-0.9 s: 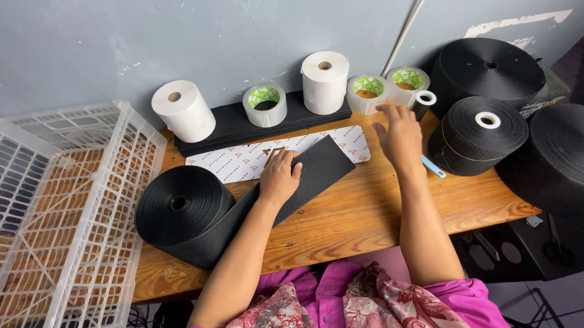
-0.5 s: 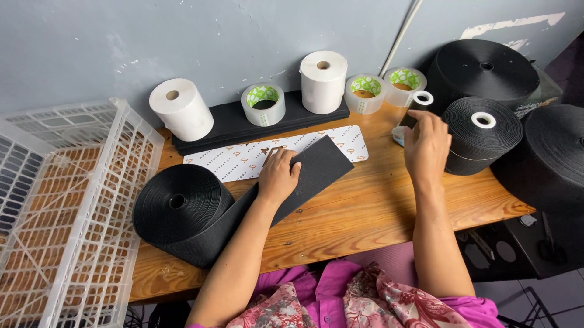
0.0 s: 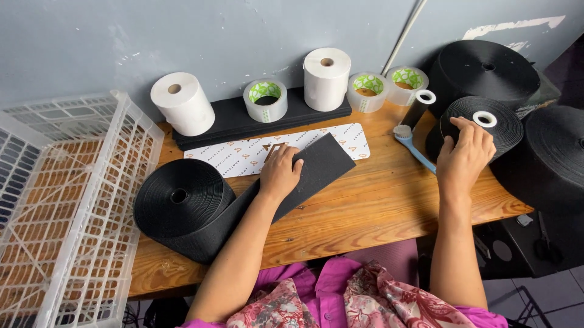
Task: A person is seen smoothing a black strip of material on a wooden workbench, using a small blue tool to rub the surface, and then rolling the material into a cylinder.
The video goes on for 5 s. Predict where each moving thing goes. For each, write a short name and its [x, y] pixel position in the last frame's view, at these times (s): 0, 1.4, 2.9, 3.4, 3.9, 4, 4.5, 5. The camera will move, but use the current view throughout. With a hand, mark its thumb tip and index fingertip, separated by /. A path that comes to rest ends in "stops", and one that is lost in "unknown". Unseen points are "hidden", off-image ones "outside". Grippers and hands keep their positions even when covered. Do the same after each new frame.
black fabric roll with loose strip: [187, 211] [198, 219] [166, 215] [158, 218] [156, 211] [158, 210] [165, 209] [166, 210]
left hand: [301, 160]/[298, 153] [211, 168]/[205, 173] [308, 170]/[303, 150] [208, 203]/[197, 181] [205, 176]/[190, 157] [216, 178]/[197, 155] [314, 168]/[304, 144] [310, 164]/[303, 147]
right hand: [448, 142]/[454, 121] [349, 138]/[361, 135] [364, 127]/[367, 120] [366, 129]/[373, 124] [366, 130]/[373, 126] [365, 129]/[372, 124] [365, 127]/[368, 119] [380, 118]/[368, 106]

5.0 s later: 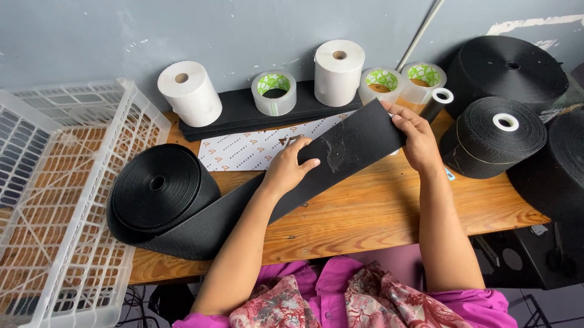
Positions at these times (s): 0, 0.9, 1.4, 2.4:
white printed template sheet: [274, 144] [353, 118] [451, 118] [358, 181]
left hand: [317, 161]/[311, 143] [317, 157]/[311, 146] [308, 154]/[304, 145] [329, 173]/[336, 161]
right hand: [393, 116]/[381, 103] [446, 116]/[457, 91] [566, 109]/[581, 94] [413, 111]/[412, 98]

